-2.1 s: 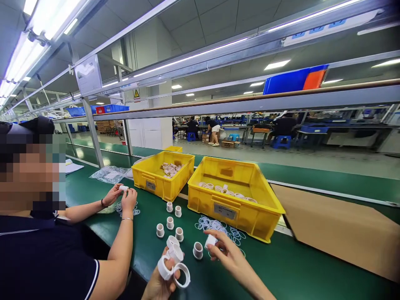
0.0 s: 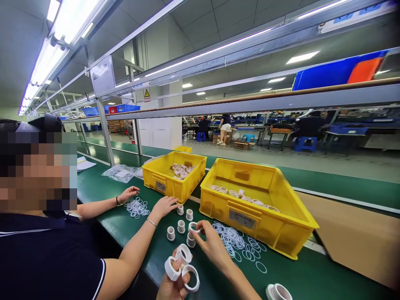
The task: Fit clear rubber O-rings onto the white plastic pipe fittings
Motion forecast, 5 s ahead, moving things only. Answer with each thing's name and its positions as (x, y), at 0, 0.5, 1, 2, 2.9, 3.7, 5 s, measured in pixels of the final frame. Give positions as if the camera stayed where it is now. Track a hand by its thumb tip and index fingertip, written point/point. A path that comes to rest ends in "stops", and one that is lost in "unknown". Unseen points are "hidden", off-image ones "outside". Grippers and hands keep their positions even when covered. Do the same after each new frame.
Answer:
white plastic pipe fitting: (171, 233) (171, 233) (171, 233) (171, 233) (184, 241) (188, 240) (188, 240)
white plastic pipe fitting: (191, 239) (221, 275) (222, 278) stops
white plastic pipe fitting: (181, 226) (181, 226) (181, 226) (196, 247) hidden (201, 246) (201, 246)
white plastic pipe fitting: (189, 215) (189, 215) (189, 215) (189, 215) (189, 215) (190, 215) (190, 228)
bunch of white plastic ring nuts: (181, 267) (184, 269) (184, 276) (185, 275) (185, 282) (191, 288) hidden
white plastic ring nut: (195, 227) (219, 279) (222, 283) stops
white plastic ring nut: hidden hidden (188, 259) (197, 249) hidden (202, 251) (202, 251)
left hand: (176, 204)/(180, 205) (185, 263)/(192, 257) (189, 227)/(193, 238) (184, 256)/(194, 266) (177, 251)/(194, 264) (180, 253)/(202, 268) (170, 240)/(169, 230)
right hand: (193, 230)/(196, 231) (210, 261)/(213, 264) (188, 270)/(178, 256) (187, 254)/(179, 244) (186, 250)/(180, 238) (190, 210)/(191, 215) (187, 230)/(184, 226)

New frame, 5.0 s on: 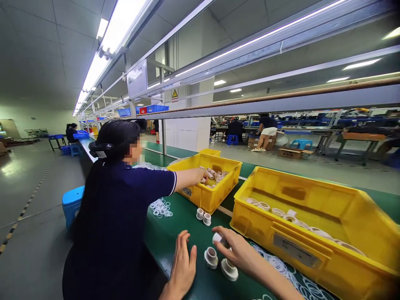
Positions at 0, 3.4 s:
left hand: (195, 247)/(194, 236) (234, 221)/(243, 233)

